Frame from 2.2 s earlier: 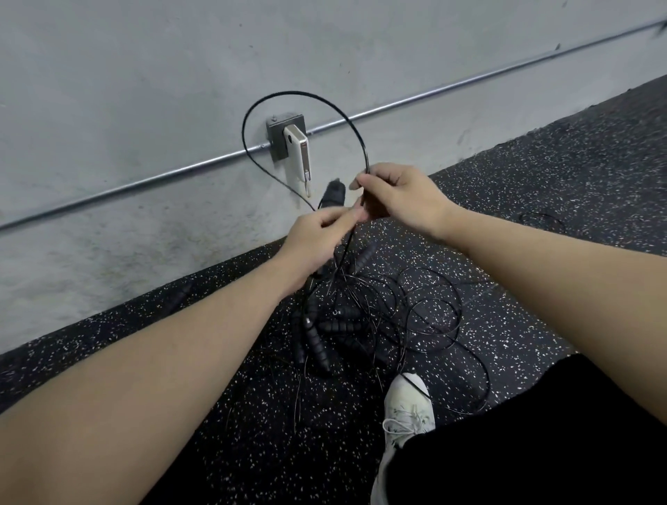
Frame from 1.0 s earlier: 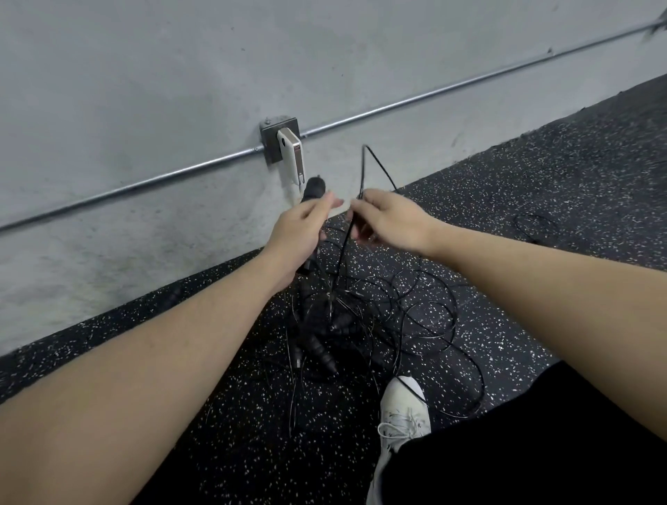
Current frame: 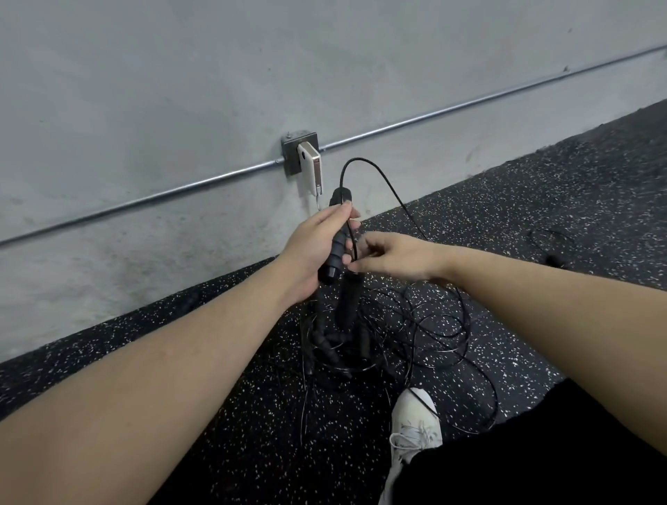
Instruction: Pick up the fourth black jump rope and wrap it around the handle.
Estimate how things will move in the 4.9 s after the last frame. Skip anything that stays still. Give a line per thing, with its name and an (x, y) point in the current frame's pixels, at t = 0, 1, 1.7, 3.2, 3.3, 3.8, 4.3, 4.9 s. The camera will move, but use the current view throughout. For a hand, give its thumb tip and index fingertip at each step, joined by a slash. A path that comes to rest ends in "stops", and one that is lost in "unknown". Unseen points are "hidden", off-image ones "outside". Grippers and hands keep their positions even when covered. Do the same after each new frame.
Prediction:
black jump rope with foam handles: (339, 248) (214, 239) (122, 259) (164, 227) (157, 226) (94, 223) (125, 217) (119, 203)
left hand: (351, 206)/(361, 217) (168, 216)/(185, 222) (105, 223)/(148, 235) (148, 229)/(158, 215) (141, 226)/(147, 207) (92, 205)/(126, 217) (146, 222)/(148, 220) (143, 212)/(151, 208)
right hand: (343, 270)/(356, 264) (241, 173)/(236, 176) (135, 211)/(137, 208) (217, 168)/(235, 179) (212, 176)/(221, 186) (151, 231)/(130, 229) (163, 251)/(144, 246) (178, 240)/(162, 247)

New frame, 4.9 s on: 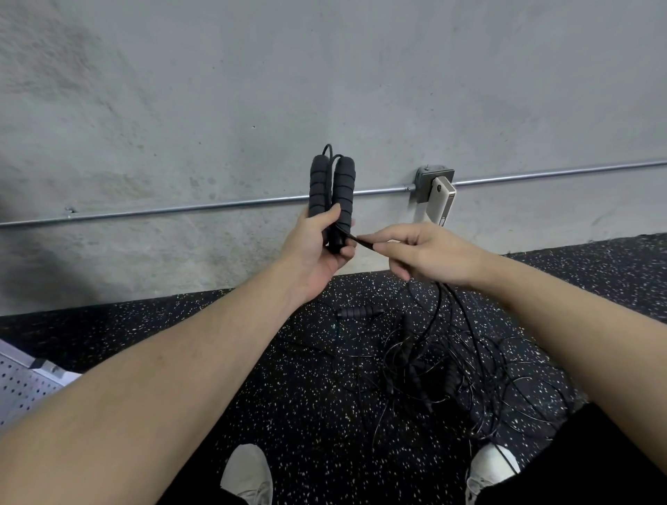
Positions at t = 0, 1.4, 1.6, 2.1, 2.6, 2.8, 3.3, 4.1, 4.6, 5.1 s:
black jump rope with foam handles: (332, 203) (405, 314) (398, 301) (363, 286) (339, 213) (346, 211) (377, 213) (367, 194) (418, 264) (410, 336)
left hand: (343, 213)/(342, 211) (387, 321)/(390, 303) (387, 313)/(382, 292) (369, 289)/(361, 260) (342, 237)/(344, 230) (346, 236)/(355, 236) (361, 240)/(362, 229) (344, 224)/(361, 226) (379, 258)/(395, 257) (386, 290)/(392, 291)
right hand: (374, 242)/(357, 244) (397, 270)/(407, 270) (379, 257)/(394, 259) (352, 255)/(360, 260) (351, 224)/(360, 244) (356, 231)/(350, 251) (369, 235)/(369, 256) (363, 249)/(376, 273) (413, 284)/(404, 278) (395, 279)/(402, 281)

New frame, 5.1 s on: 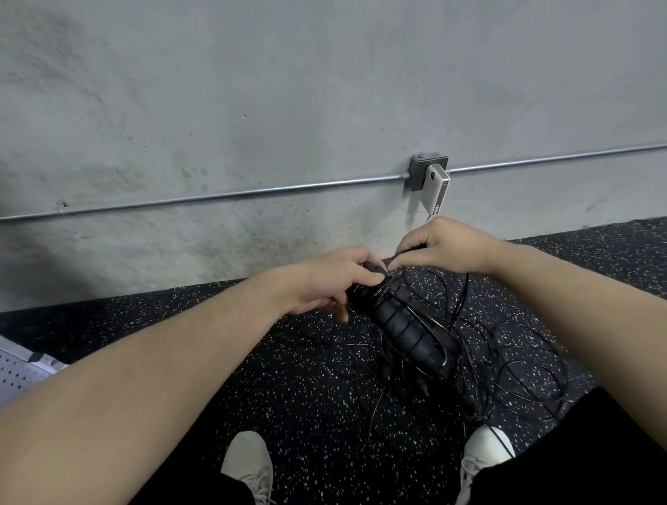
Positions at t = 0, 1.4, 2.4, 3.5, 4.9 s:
black jump rope with foam handles: (402, 321) (355, 210) (374, 203) (362, 222) (401, 306)
left hand: (378, 276)/(384, 277) (323, 219)/(327, 217) (337, 220)/(355, 224) (356, 212)/(369, 225) (400, 286)/(413, 282)
right hand: (387, 265)/(395, 267) (357, 226)/(360, 251) (364, 224)/(358, 221) (388, 239)/(377, 254) (405, 277)/(413, 285)

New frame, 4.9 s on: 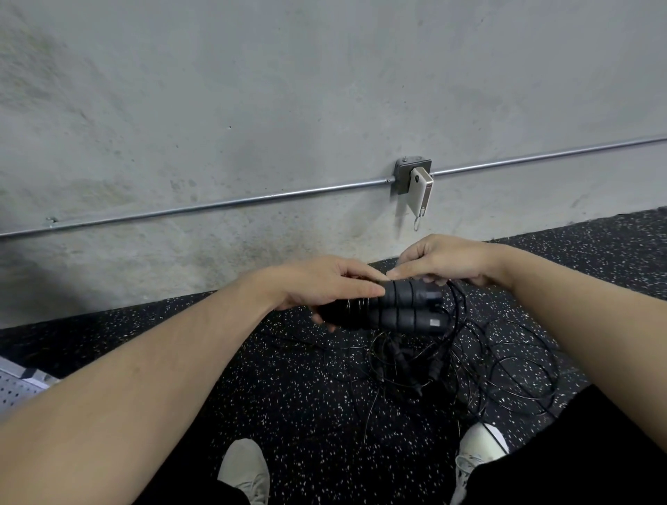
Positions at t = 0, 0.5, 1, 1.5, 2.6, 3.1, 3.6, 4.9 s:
black jump rope with foam handles: (384, 306) (374, 309) (358, 300) (360, 300) (348, 225) (356, 233) (356, 234) (379, 288)
left hand: (381, 287)/(394, 283) (376, 298)/(372, 290) (364, 288)/(352, 288) (368, 287)/(363, 279) (356, 242)/(343, 232) (357, 217)/(369, 235) (358, 229)/(358, 234) (371, 287)/(386, 273)
right hand: (387, 279)/(396, 286) (360, 272)/(365, 273) (360, 241)/(387, 282) (357, 262)/(369, 285) (360, 227)/(367, 244) (358, 229)/(390, 255) (361, 233)/(388, 256) (396, 278)/(397, 283)

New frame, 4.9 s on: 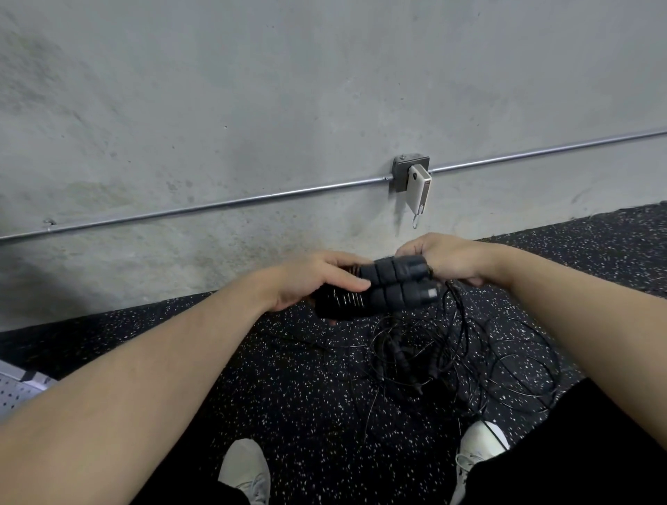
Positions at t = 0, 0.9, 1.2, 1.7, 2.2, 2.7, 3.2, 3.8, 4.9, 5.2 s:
black jump rope with foam handles: (375, 287) (364, 304) (361, 289) (345, 265) (343, 266) (345, 240) (340, 231) (330, 225) (365, 310) (363, 305)
left hand: (367, 287)/(382, 272) (378, 304)/(373, 292) (369, 287)/(375, 265) (347, 257)/(359, 235) (353, 256)/(359, 244) (349, 240)/(346, 223) (342, 218)/(340, 225) (327, 214)/(345, 224) (370, 303)/(378, 288) (373, 297)/(374, 265)
right hand: (393, 277)/(394, 282) (375, 282)/(371, 283) (367, 259)/(384, 270) (385, 281)/(397, 290) (367, 249)/(358, 267) (365, 241)/(367, 262) (366, 242)/(373, 266) (383, 244)/(381, 263) (374, 274)/(372, 271) (373, 273)/(375, 268)

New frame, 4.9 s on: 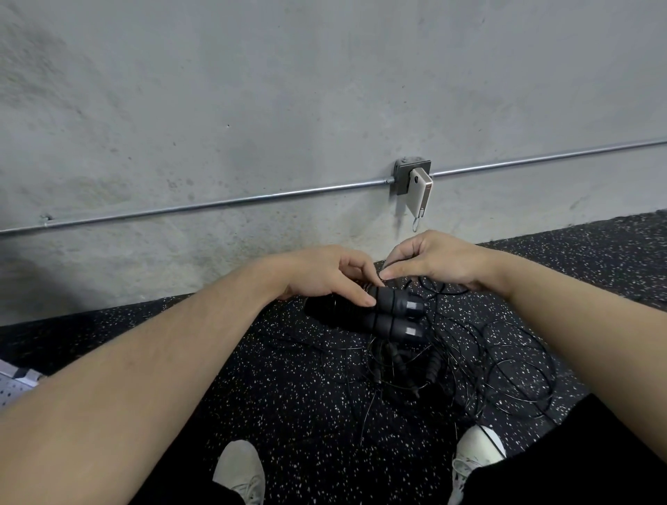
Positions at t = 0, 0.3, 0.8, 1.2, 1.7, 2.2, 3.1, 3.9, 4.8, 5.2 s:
black jump rope with foam handles: (367, 312) (364, 307) (358, 273) (359, 270) (359, 272) (364, 268) (337, 228) (340, 228) (342, 234) (370, 281)
left hand: (372, 305)/(380, 291) (375, 300)/(375, 267) (364, 267)/(373, 246) (370, 262)/(379, 244) (373, 252)/(362, 225) (368, 242)/(377, 264) (341, 210)/(337, 210) (337, 208)/(348, 221) (339, 214)/(355, 238) (374, 269)/(373, 263)
right hand: (377, 276)/(374, 273) (375, 275)/(377, 270) (382, 271)/(386, 264) (379, 251)/(391, 278) (377, 264)/(380, 273) (367, 254)/(381, 267) (418, 275)/(410, 265) (373, 220)/(367, 237) (387, 238)/(413, 260) (400, 269)/(412, 272)

